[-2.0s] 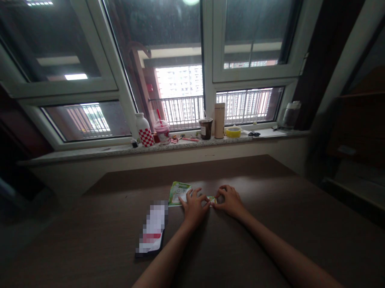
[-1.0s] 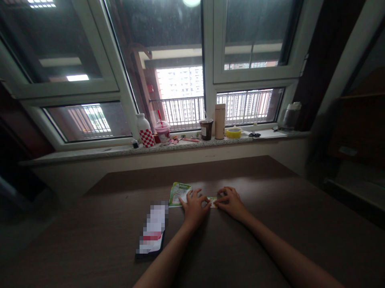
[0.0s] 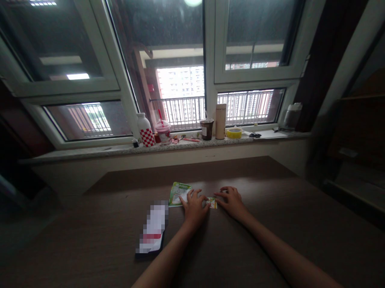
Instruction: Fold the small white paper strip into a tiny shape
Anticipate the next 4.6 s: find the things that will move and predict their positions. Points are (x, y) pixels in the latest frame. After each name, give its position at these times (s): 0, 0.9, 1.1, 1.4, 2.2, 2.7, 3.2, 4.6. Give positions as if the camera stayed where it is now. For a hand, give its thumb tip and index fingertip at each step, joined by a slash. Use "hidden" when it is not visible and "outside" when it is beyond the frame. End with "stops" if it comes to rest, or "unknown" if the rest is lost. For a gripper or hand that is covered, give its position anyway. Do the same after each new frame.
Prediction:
small white patterned folded paper: (212, 203) (216, 193) (215, 194) (212, 197) (211, 201) stops
left hand: (209, 204)/(209, 201) (207, 200)/(205, 190) (206, 199)/(205, 190) (208, 199)/(210, 197) stops

